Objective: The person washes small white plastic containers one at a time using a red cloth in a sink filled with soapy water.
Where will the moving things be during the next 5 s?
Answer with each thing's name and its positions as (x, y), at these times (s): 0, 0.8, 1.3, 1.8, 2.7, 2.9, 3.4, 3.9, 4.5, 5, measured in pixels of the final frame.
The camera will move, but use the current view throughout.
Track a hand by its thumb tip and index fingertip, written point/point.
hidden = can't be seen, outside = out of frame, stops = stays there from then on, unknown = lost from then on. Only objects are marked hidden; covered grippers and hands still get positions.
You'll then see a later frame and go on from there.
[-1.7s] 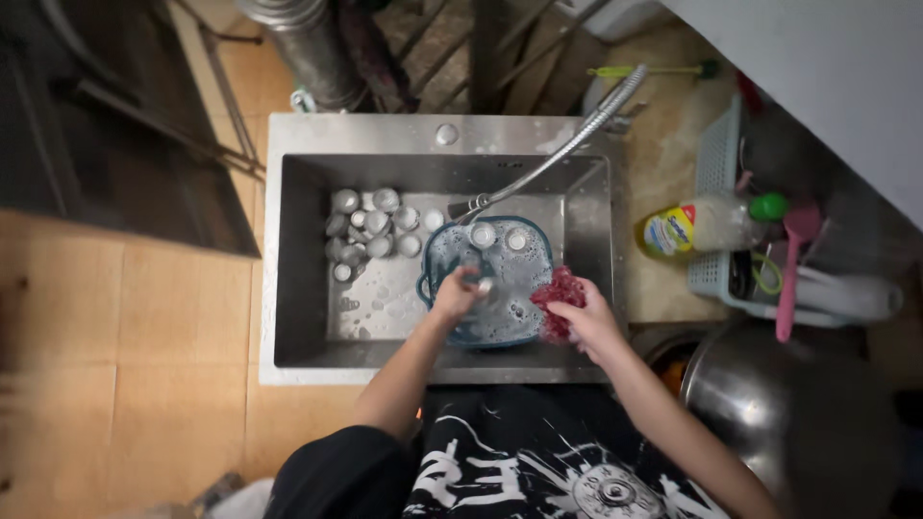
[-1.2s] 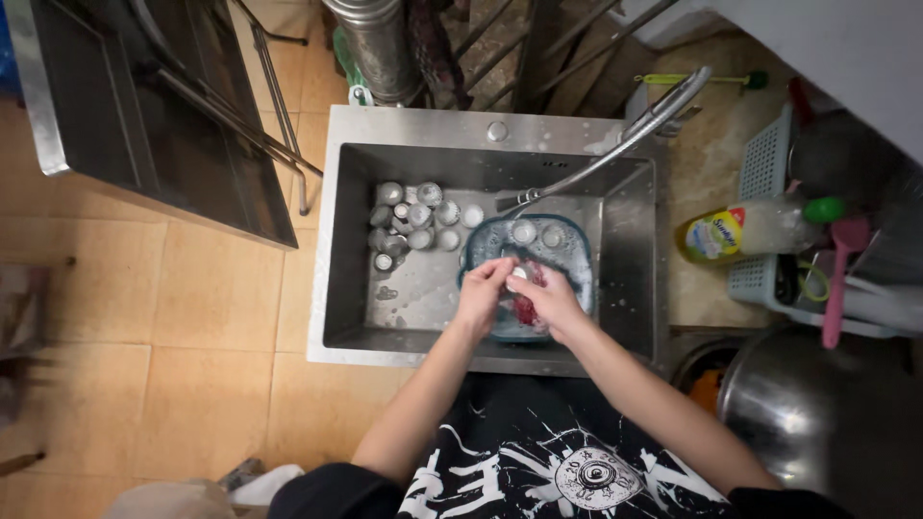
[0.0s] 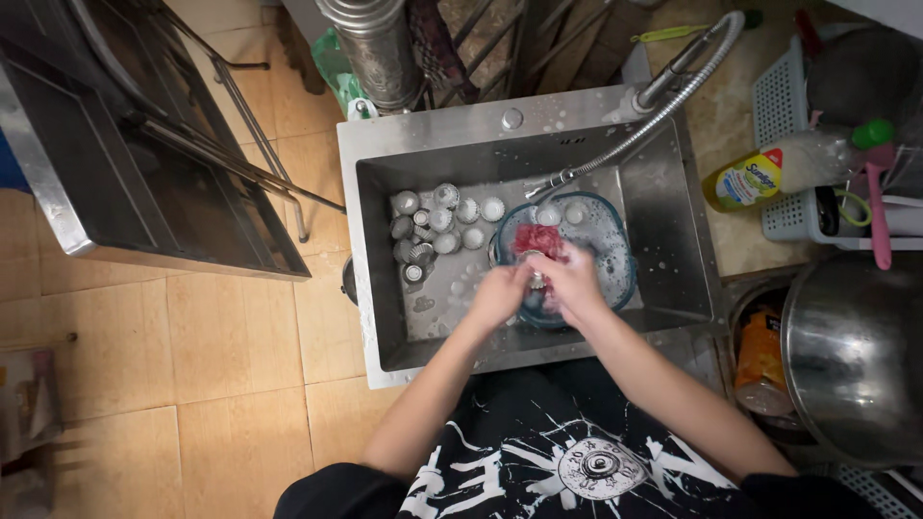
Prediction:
red mesh cloth: (538, 245) (583, 256) (603, 259) (603, 258) (536, 261) (538, 268) (517, 250) (548, 261) (658, 239) (588, 239)
small white fluted cup: (547, 216) (547, 216) (547, 216) (525, 246) hidden hidden (505, 267) (444, 210) hidden hidden
small white fluted cup: (575, 213) (575, 213) (575, 213) (575, 213) (575, 213) (575, 213) (575, 213) (575, 213) (571, 215) (560, 229)
left hand: (529, 265)/(524, 286) (563, 255)/(585, 254) (512, 225)/(507, 235) (522, 262)/(514, 257) (518, 237)/(531, 233) (509, 244)/(521, 243) (493, 260)/(489, 265) (448, 236)/(468, 248) (566, 232)/(558, 233) (541, 234)/(545, 235)
right hand: (532, 256)/(532, 246) (588, 254)/(590, 234) (601, 240)/(591, 244) (601, 250)/(590, 250) (544, 242)/(530, 245) (560, 238)/(552, 245) (508, 255)/(509, 245) (552, 251)/(543, 254) (667, 222)/(653, 222) (601, 223)/(582, 226)

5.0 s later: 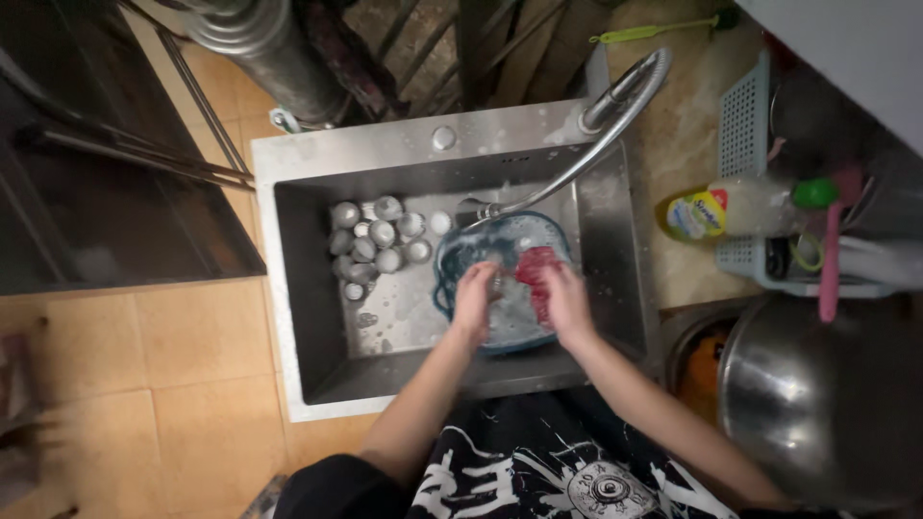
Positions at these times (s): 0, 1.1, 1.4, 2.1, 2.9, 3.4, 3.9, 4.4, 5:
red mesh cloth: (537, 278) (479, 306) (462, 290) (595, 297) (569, 292) (542, 293) (544, 308) (570, 326) (598, 307)
small white fluted cup: (493, 283) (441, 274) (428, 271) hidden hidden hidden hidden hidden hidden
small white fluted cup: hidden hidden hidden hidden hidden (478, 320) (504, 352) stops
left hand: (491, 268)/(497, 267) (479, 304)/(481, 323) (439, 263)/(454, 278) (511, 290)/(493, 283) (488, 305)/(490, 290) (509, 287)/(502, 275) (487, 277)/(481, 264) (493, 307)/(491, 280) (515, 307)/(504, 298)
right hand: (550, 264)/(533, 263) (476, 299)/(475, 285) (461, 314)/(466, 310) (588, 320)/(600, 289) (563, 310)/(571, 283) (536, 305)/(544, 284) (536, 314)/(543, 296) (563, 334)/(572, 314) (593, 313)/(593, 297)

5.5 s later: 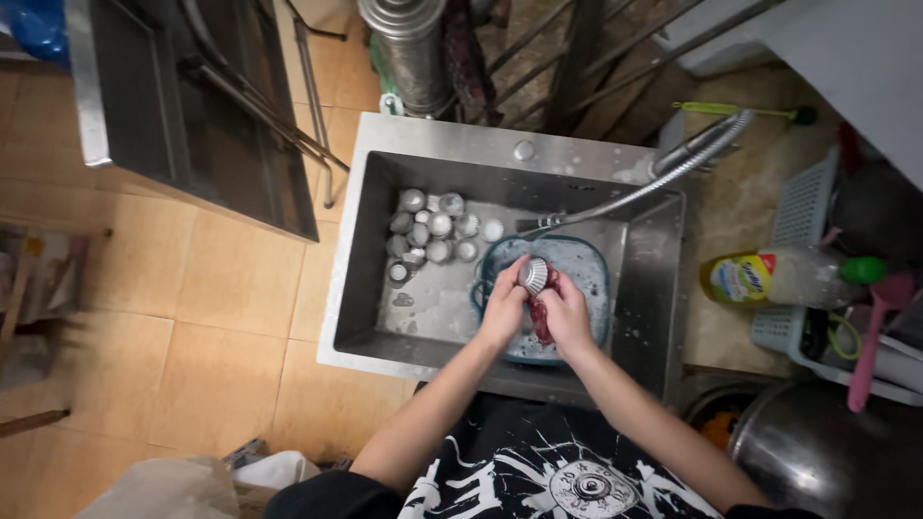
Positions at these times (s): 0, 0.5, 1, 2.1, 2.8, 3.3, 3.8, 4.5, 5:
red mesh cloth: (542, 310) (516, 317) hidden (535, 294) (615, 333) (600, 322) (607, 322) (530, 295) (528, 298)
small white fluted cup: (534, 274) (500, 283) hidden (456, 236) hidden hidden hidden hidden hidden
small white fluted cup: hidden hidden hidden hidden hidden hidden hidden (545, 295) (515, 305)
left hand: (524, 286)/(528, 255) (512, 278)/(507, 272) (488, 265)/(507, 274) (450, 244)/(467, 258) (571, 321)/(569, 291) (550, 327)/(556, 312) (523, 337)/(522, 336) (527, 297)/(534, 300) (514, 273)/(538, 286)
right hand: (545, 292)/(539, 274) (519, 287)/(515, 278) (500, 280)/(495, 283) (534, 293)/(537, 283) (620, 327)/(615, 321) (604, 314)/(599, 310) (614, 313)/(610, 305) (548, 289)/(542, 283) (509, 307)/(515, 297)

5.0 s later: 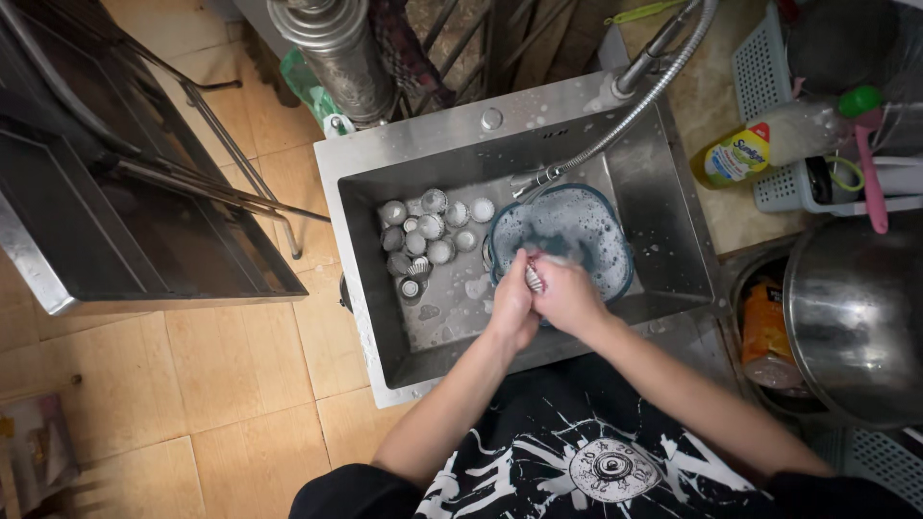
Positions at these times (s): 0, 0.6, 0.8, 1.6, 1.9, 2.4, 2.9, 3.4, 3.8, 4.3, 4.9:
red mesh cloth: (542, 267) (542, 272) (525, 259) (585, 272) (626, 256) (636, 256) (611, 253) (537, 260) (525, 264) (538, 257) (514, 289)
small white fluted cup: (534, 278) (508, 272) (511, 282) (428, 220) hidden hidden hidden hidden hidden hidden hidden
small white fluted cup: hidden hidden hidden hidden hidden (533, 259) (552, 252) (540, 259) (530, 265) (515, 274) (479, 257)
left hand: (520, 248)/(547, 252) (499, 268)/(513, 253) (519, 277)/(509, 279) (422, 242)/(438, 245) (537, 253)/(521, 240) (541, 262)/(528, 249) (538, 247)/(536, 232) (508, 242)/(529, 240) (510, 236)/(524, 233) (509, 267)/(515, 252) (475, 250)/(484, 282)
right hand: (529, 283)/(530, 271) (540, 260)/(542, 264) (530, 263)/(532, 252) (592, 249)/(584, 245) (627, 230)/(629, 224) (639, 234)/(635, 224) (617, 226)/(611, 224) (526, 263)/(529, 252) (505, 264)/(517, 256) (525, 251)/(526, 245) (506, 287)/(504, 283)

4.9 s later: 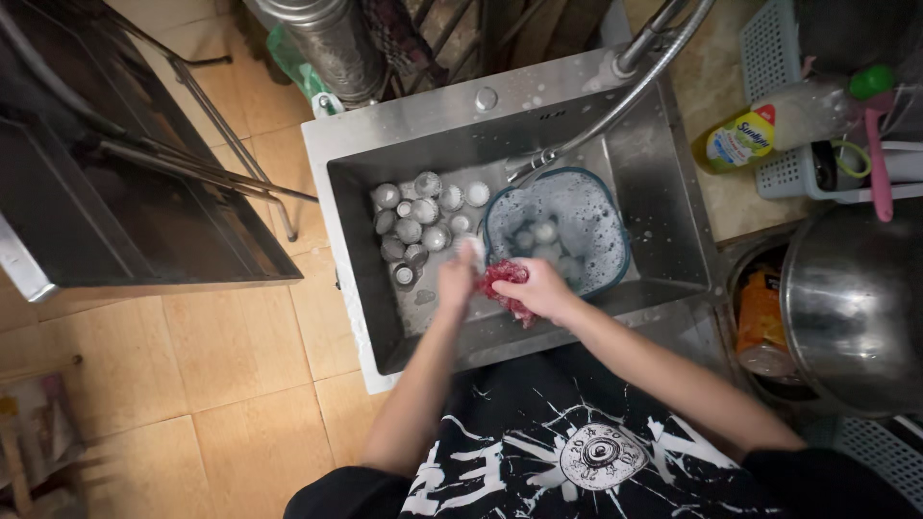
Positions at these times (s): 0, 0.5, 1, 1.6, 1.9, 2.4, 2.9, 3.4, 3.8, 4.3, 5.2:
red mesh cloth: (505, 284) (634, 238) (637, 253) (618, 246) (583, 249) (562, 239) (539, 228) (541, 248) (606, 236) (621, 238) (551, 262)
small white fluted cup: hidden hidden hidden (528, 251) (547, 234) (533, 242) (515, 251) (434, 211) hidden hidden hidden
left hand: (467, 243)/(476, 275) (532, 229)/(518, 219) (513, 266)/(508, 266) (530, 252)/(527, 253) (543, 240)/(534, 231) (517, 220)/(530, 219) (508, 250)/(500, 257) (431, 219)/(446, 234) (548, 252)/(534, 233) (536, 276)/(531, 268) (535, 224)/(542, 220)
right hand: (497, 283)/(494, 277) (631, 218)/(624, 220) (630, 234)/(624, 235) (612, 226)/(606, 228) (591, 230)/(576, 235) (535, 247)/(525, 243) (516, 234)/(520, 223) (544, 227)/(532, 232) (600, 231)/(602, 220) (614, 234)/(616, 221) (550, 245)/(546, 241)

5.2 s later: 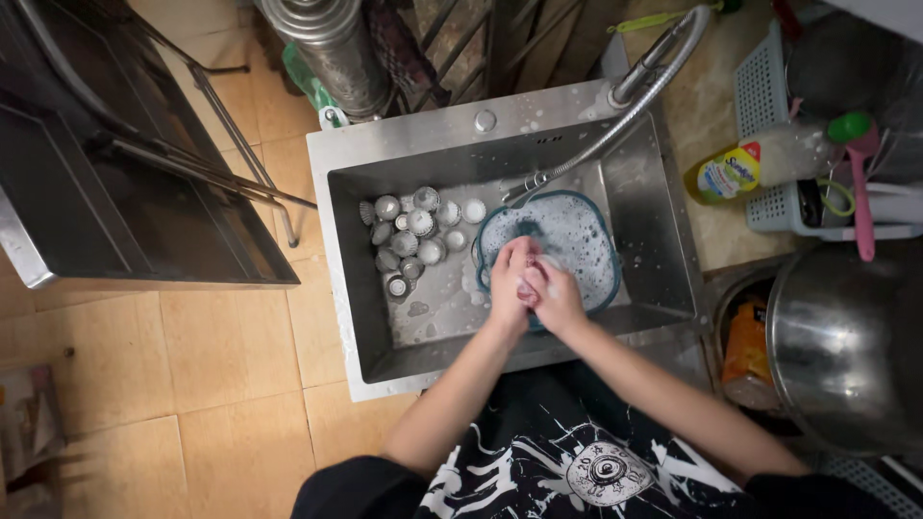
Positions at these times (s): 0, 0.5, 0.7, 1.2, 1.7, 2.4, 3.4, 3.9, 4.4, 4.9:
red mesh cloth: (531, 284) (532, 275) (535, 269) (554, 272) (605, 268) (579, 268) (518, 255) (507, 262) (609, 257) (603, 252)
small white fluted cup: hidden (510, 269) (507, 273) (416, 223) hidden hidden hidden hidden hidden hidden
small white fluted cup: hidden hidden hidden hidden hidden (541, 249) (502, 272) (461, 258) hidden hidden
left hand: (518, 246)/(526, 242) (503, 270)/(497, 240) (503, 273)/(493, 288) (426, 238)/(446, 242) (513, 296)/(511, 284) (555, 248)/(542, 236) (492, 266)/(483, 271) (459, 258)/(471, 279) (546, 279)/(526, 260) (524, 258)/(513, 251)
right hand: (530, 268)/(528, 263) (517, 269)/(516, 254) (513, 270)/(517, 257) (546, 261)/(544, 255) (596, 256)/(591, 256) (584, 242)/(571, 243) (503, 264)/(510, 249) (500, 257)/(500, 254) (617, 236)/(608, 234) (603, 233)/(595, 230)

